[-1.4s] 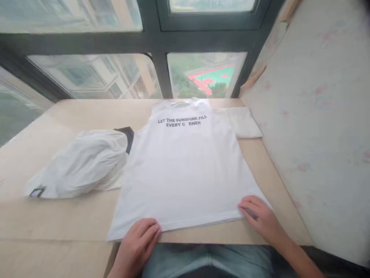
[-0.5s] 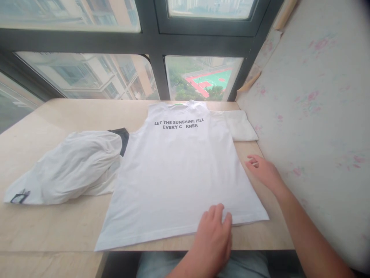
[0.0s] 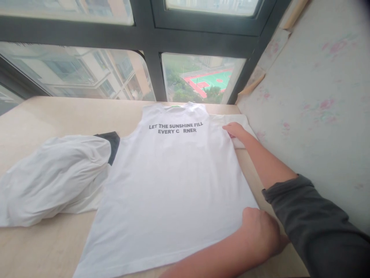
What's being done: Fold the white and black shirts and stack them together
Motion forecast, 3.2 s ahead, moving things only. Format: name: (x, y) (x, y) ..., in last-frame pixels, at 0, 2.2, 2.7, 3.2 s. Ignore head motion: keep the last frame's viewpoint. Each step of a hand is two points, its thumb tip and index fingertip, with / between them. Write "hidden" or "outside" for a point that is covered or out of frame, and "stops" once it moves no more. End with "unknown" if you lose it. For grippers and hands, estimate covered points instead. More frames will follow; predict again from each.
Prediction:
white sleeveless shirt with black lettering: (173, 181) (168, 179) (167, 179) (163, 182)

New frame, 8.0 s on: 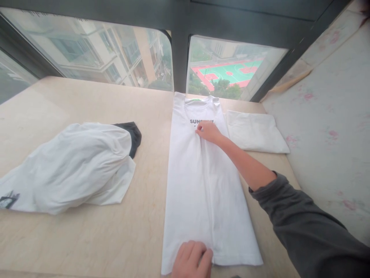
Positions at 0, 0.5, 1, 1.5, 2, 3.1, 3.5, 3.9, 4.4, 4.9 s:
white sleeveless shirt with black lettering: (205, 179) (206, 180) (206, 181) (205, 179) (205, 178) (210, 208) (222, 230) (206, 190) (203, 183) (201, 179)
left hand: (203, 255)/(210, 258) (215, 254)/(221, 235) (213, 259)/(223, 240) (211, 256)/(219, 238) (211, 266)/(221, 243) outside outside (174, 177)/(171, 171) (168, 177)/(164, 168) (205, 199)/(202, 179)
right hand: (197, 130)/(198, 131) (210, 132)/(206, 130) (204, 129)/(202, 130) (207, 143)/(203, 135) (212, 209)/(203, 193) outside outside (236, 168)/(235, 160) (233, 165)/(229, 156) (211, 190)/(208, 175)

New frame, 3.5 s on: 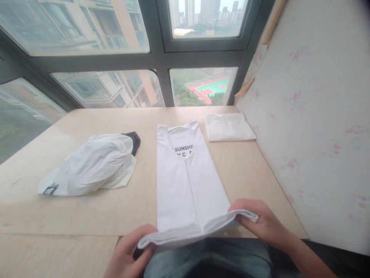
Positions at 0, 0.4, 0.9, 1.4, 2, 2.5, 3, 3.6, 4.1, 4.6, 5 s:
white sleeveless shirt with black lettering: (190, 185) (187, 171) (186, 168) (185, 165) (189, 186) (192, 193) (189, 196) (185, 171) (184, 169) (186, 173) (195, 185)
left hand: (155, 229)/(157, 223) (163, 164)/(162, 162) (159, 165)/(157, 160) (188, 179)/(185, 165) (185, 231)/(184, 205) (160, 248)/(173, 237) (148, 228)/(148, 223) (158, 154)/(157, 152) (180, 165)/(176, 153) (173, 167)/(168, 157) (171, 176)/(163, 170)
right hand: (234, 216)/(229, 216) (206, 151)/(207, 147) (209, 152)/(206, 146) (193, 173)/(191, 162) (206, 201)/(200, 188) (231, 239)/(217, 223) (242, 211)/(237, 207) (200, 142)/(200, 138) (193, 158)/(191, 151) (198, 162)/(198, 153) (219, 168)/(224, 161)

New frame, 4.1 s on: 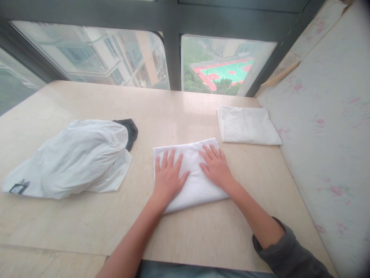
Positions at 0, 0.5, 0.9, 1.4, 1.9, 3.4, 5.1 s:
white sleeveless shirt with black lettering: (191, 175) (193, 180) (205, 198) (206, 208) (229, 186) (244, 123) (249, 125)
left hand: (186, 170)/(181, 154) (178, 172)/(172, 157) (175, 184)/(165, 173) (173, 199)/(174, 194) (201, 178)/(194, 170) (218, 157)/(218, 145) unknown
right hand: (202, 162)/(200, 151) (208, 167)/(208, 155) (234, 179)/(241, 169) (240, 196)/(238, 194) (265, 173)/(260, 170) (254, 140)/(253, 132) (237, 158)/(233, 151)

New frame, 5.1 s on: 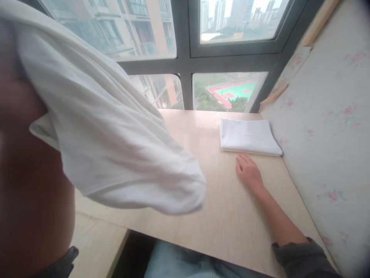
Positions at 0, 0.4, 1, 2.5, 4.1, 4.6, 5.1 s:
white T-shirt with cartoon mouse print: hidden (202, 175) (199, 171) (205, 209) (194, 224) (197, 163) (196, 155)
right hand: (238, 164)/(236, 158) (239, 163)/(235, 157) (232, 179)/(229, 170) (249, 197)/(242, 192) (331, 194)/(321, 183) (334, 4)/(319, 16) (225, 89)/(223, 85)

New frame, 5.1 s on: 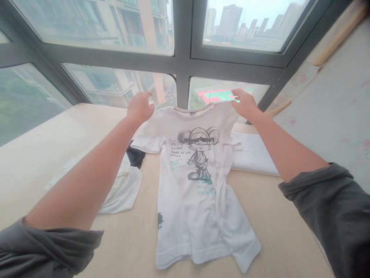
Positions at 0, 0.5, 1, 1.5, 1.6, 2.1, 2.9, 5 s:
white T-shirt with cartoon mouse print: (197, 178) (195, 185) (200, 187) (203, 178) (200, 170) (196, 166) (197, 168) hidden
left hand: (157, 106)/(159, 108) (180, 269)/(185, 247) (172, 245)/(179, 239) (105, 196)/(102, 194) (108, 193)/(106, 184) (133, 193)/(125, 196) (131, 201)/(127, 199) unknown
right hand: (233, 101)/(231, 97) (242, 235)/(235, 225) (262, 241)/(257, 237) (312, 192)/(307, 185) (294, 185)/(291, 182) (270, 186)/(268, 184) (282, 194)/(277, 189) unknown

